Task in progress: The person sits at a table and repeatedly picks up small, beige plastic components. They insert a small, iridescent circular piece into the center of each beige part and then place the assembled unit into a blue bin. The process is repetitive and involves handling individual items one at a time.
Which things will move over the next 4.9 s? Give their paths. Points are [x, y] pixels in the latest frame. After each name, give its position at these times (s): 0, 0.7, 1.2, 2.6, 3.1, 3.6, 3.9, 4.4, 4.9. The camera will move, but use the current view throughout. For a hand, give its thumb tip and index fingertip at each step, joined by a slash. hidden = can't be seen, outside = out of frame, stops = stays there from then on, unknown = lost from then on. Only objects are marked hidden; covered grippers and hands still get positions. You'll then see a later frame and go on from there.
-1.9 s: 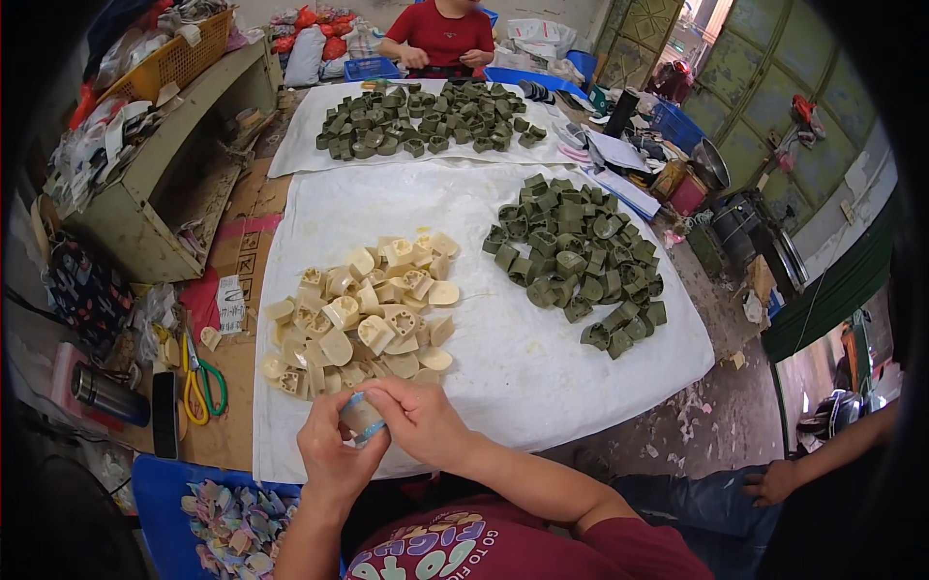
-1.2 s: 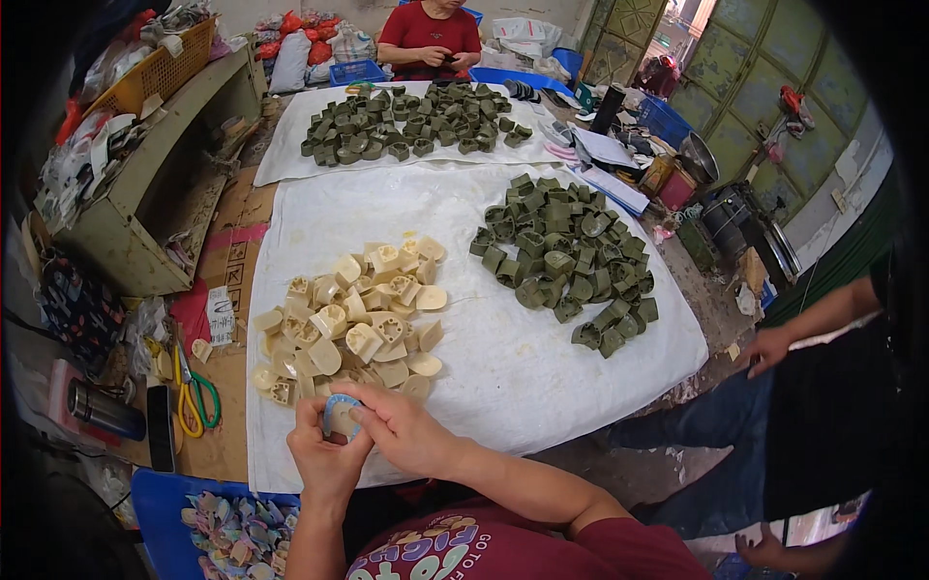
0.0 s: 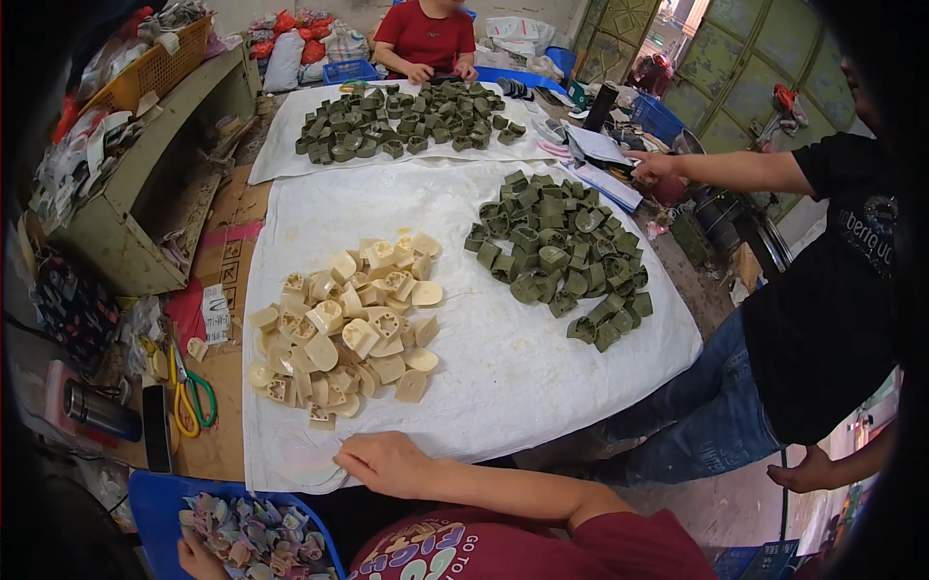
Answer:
beige plastic heel: [412, 386] [412, 386] [412, 386] hidden [422, 394] [426, 428] [449, 372] [389, 388] [367, 443]
beige plastic heel: [421, 360] [421, 360] [421, 360] [423, 357] hidden hidden hidden hidden [402, 382]
iridescent wrap strip: [308, 455] [308, 455] [310, 438] [350, 427] [353, 396] [422, 377] [364, 362] [343, 417] [313, 430]
left hand: [185, 526]/[183, 530] [334, 501]/[325, 490] [329, 489]/[324, 477] [323, 422]/[336, 407] [314, 412]/[336, 387] [410, 363]/[418, 347] [335, 372]/[351, 354] [332, 411]/[352, 391] [309, 422]/[341, 398]
right hand: [341, 460]/[350, 460] [345, 444]/[344, 440] [337, 441]/[342, 442] [411, 416]/[398, 387] [423, 402]/[422, 385] [428, 438]/[425, 420] [444, 378]/[439, 357] [389, 398]/[381, 372] [396, 446]/[377, 427]

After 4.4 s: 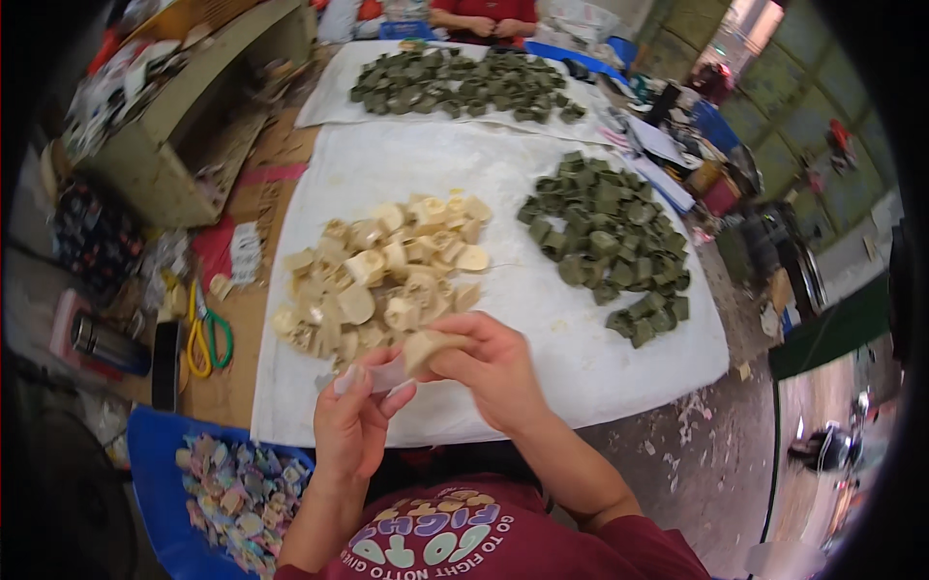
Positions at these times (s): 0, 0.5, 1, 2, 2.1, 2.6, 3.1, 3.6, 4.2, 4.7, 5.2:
beige plastic heel: [431, 352] [409, 408] [424, 409] [416, 380] [413, 381] [409, 383] [409, 395] [410, 382] [401, 395] [409, 413] [401, 380]
iridescent wrap strip: [377, 377] [360, 389] [363, 376] [372, 371] [370, 369] [382, 375] [388, 384] [379, 386] [376, 403] [411, 387] [385, 379]
left hand: [363, 368]/[386, 349] [337, 378]/[375, 356] [324, 370]/[357, 352] [351, 378]/[355, 346] [355, 372]/[359, 341] [373, 381]/[388, 373] [391, 390]/[388, 346] [373, 386]/[385, 367] [385, 413]/[379, 399] [392, 428]/[388, 421] [392, 395]/[385, 388]
right hand: [429, 363]/[423, 334] [426, 415]/[412, 392] [430, 417]/[429, 390] [435, 390]/[427, 370] [432, 393]/[424, 374] [426, 395]/[420, 377] [417, 399]/[417, 385] [402, 388]/[407, 371] [400, 412]/[396, 372] [445, 392]/[418, 381] [414, 394]/[408, 372]

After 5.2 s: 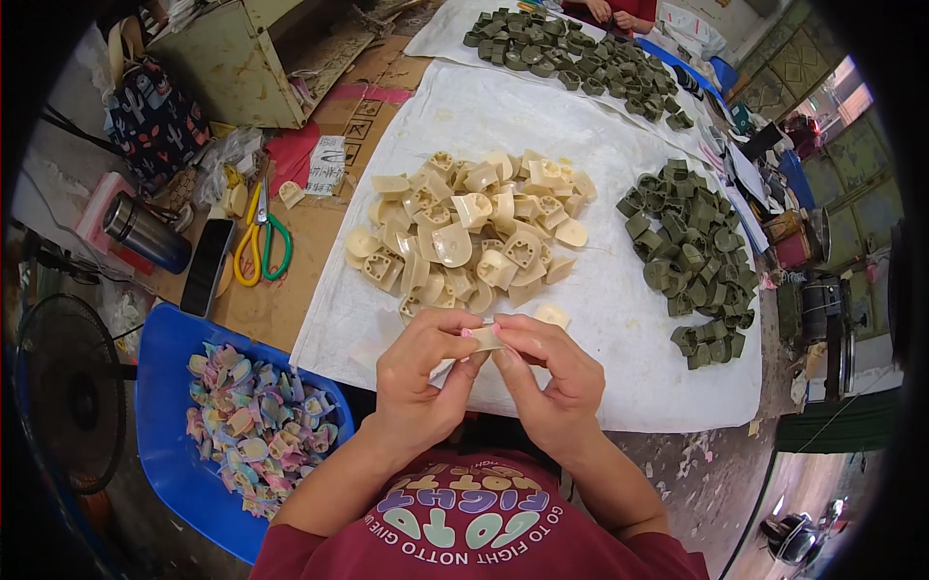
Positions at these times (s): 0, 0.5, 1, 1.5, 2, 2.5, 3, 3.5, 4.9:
beige plastic heel: [485, 338] [490, 367] [459, 339] [452, 347] [476, 358] [478, 347] [468, 364] [474, 340] [268, 390]
iridescent wrap strip: [482, 333] [470, 349] [471, 345] [466, 349] [461, 354] [486, 349] [464, 378] [478, 321] hidden
left hand: [474, 351]/[475, 343] [485, 359]/[475, 346] [431, 313]/[469, 295] [437, 311]/[439, 267] [457, 362]/[441, 270] [470, 374]/[477, 281] [462, 380]/[474, 326] [490, 356]/[466, 319] [234, 355]/[268, 359]
right hand: [499, 357]/[501, 331] [498, 349]/[499, 344] [484, 369]/[480, 345] [450, 337]/[453, 283] [475, 389]/[452, 333] [507, 325]/[486, 305] [482, 351]/[472, 337] [500, 329]/[481, 308] [412, 399]/[426, 410]

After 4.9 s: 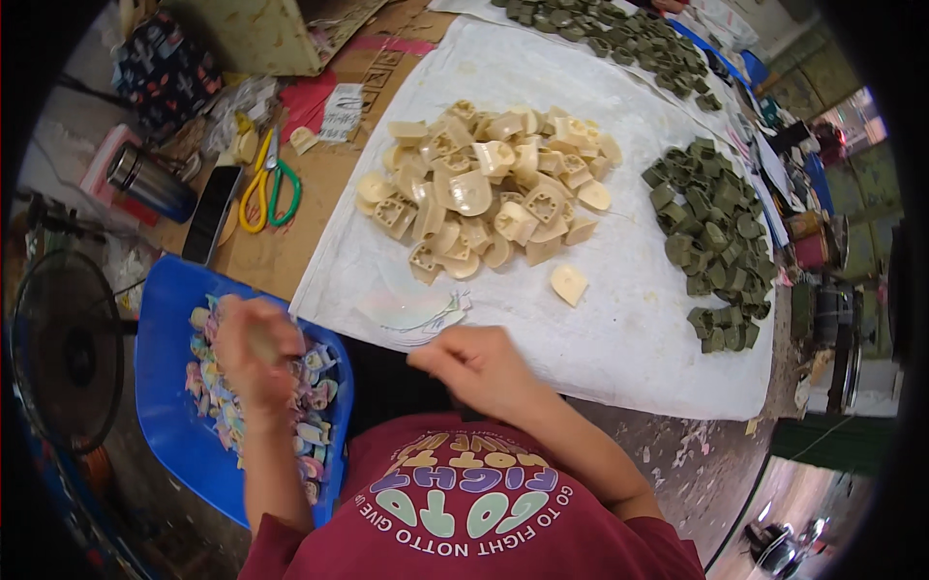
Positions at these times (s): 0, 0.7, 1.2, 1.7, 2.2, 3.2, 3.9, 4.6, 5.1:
beige plastic heel: [568, 284] [568, 284] [567, 280] [439, 351] [473, 331] [486, 300] [486, 316] [486, 302] [450, 310]
iridescent wrap strip: [399, 304] [432, 271] [430, 284] [452, 273] [423, 286] [463, 284] [462, 321] [466, 276] [491, 289]
left hand: [229, 305]/[264, 310] [406, 327]/[389, 266] [424, 276]/[443, 263] [422, 264]/[449, 245] [416, 283]/[455, 257] [451, 296]/[469, 288] [466, 306]/[475, 298] [462, 287]/[472, 285] [443, 334]/[439, 321]
right hand: [415, 357]/[429, 370] [467, 284]/[470, 286] [564, 283]/[582, 270] [455, 359]/[442, 331] [483, 336]/[490, 313] [506, 322]/[504, 295] [487, 332]/[499, 303] [481, 315]/[495, 302] [485, 333]/[522, 253]

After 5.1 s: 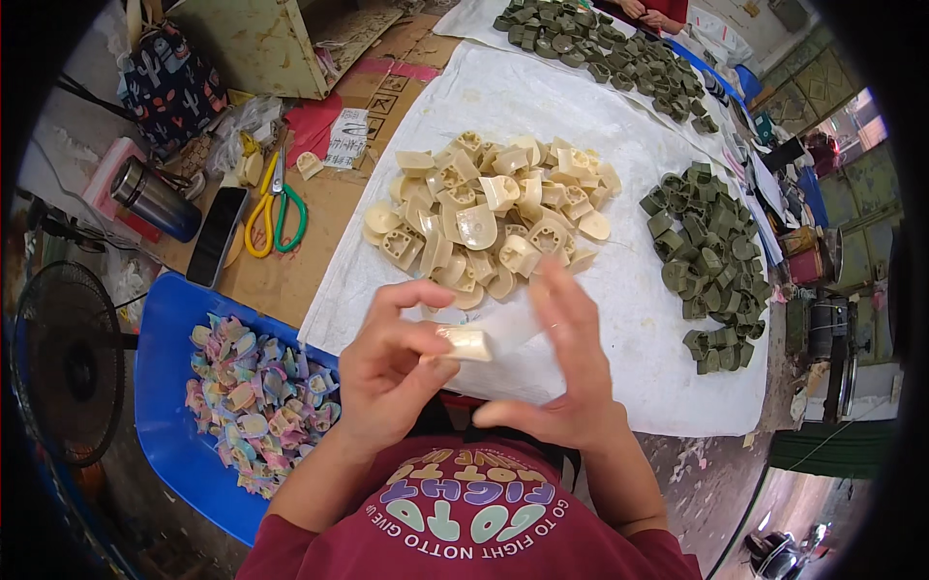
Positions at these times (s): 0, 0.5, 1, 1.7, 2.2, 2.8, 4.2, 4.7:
beige plastic heel: [463, 344] [497, 355] [498, 344] [482, 367] [477, 323] [458, 328] [476, 348] [483, 325]
iridescent wrap strip: [505, 328] [516, 348] [511, 352] [470, 349] [473, 348] hidden [483, 329] [489, 303]
left hand: [457, 366]/[454, 355] [477, 372]/[489, 361] [488, 352]/[490, 339] [485, 355]/[481, 345] [435, 295]/[475, 269] [453, 301]/[451, 252] [466, 366]/[480, 317] [500, 338]/[473, 303]
right hand: [495, 365]/[532, 291] [533, 359]/[515, 337] [489, 358]/[502, 329] [499, 345]/[512, 343] [495, 337]/[490, 294] [459, 349]/[453, 293] [498, 337]/[484, 319] [505, 312]/[487, 291]

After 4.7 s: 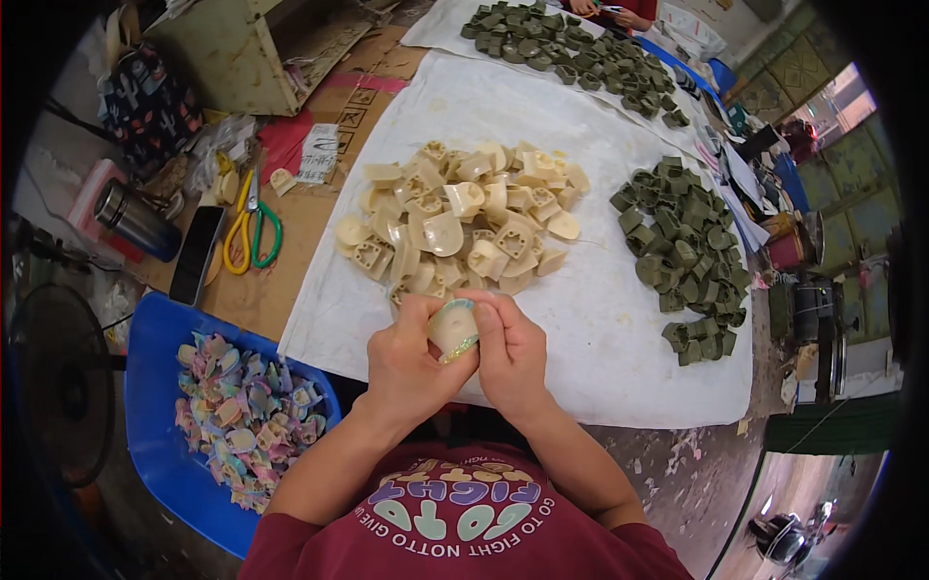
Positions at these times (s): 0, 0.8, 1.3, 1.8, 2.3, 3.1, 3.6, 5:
beige plastic heel: [454, 329] [197, 365] hidden hidden hidden hidden hidden hidden
beige plastic heel: [550, 262] [550, 262] [550, 262] [550, 262] [550, 262] [550, 262] [569, 283] [459, 352]
iridescent wrap strip: [459, 307] [195, 368] hidden hidden hidden hidden hidden hidden
iridescent wrap strip: hidden [404, 331] [431, 300] [417, 322] [426, 342] [446, 351] [425, 329] [419, 328]
left hand: [472, 341]/[443, 309] [216, 368]/[181, 347] [404, 373]/[398, 348] [402, 317]/[422, 304] [415, 336]/[444, 318] [422, 344]/[443, 331] [386, 321]/[419, 302] [425, 326]/[450, 310]
right hand: [475, 315]/[456, 296] [426, 353]/[429, 331] [457, 315]/[457, 311] [520, 318]/[527, 308] [477, 336]/[481, 327] [498, 338]/[496, 336] [567, 286]/[577, 269] [472, 364]/[477, 339]

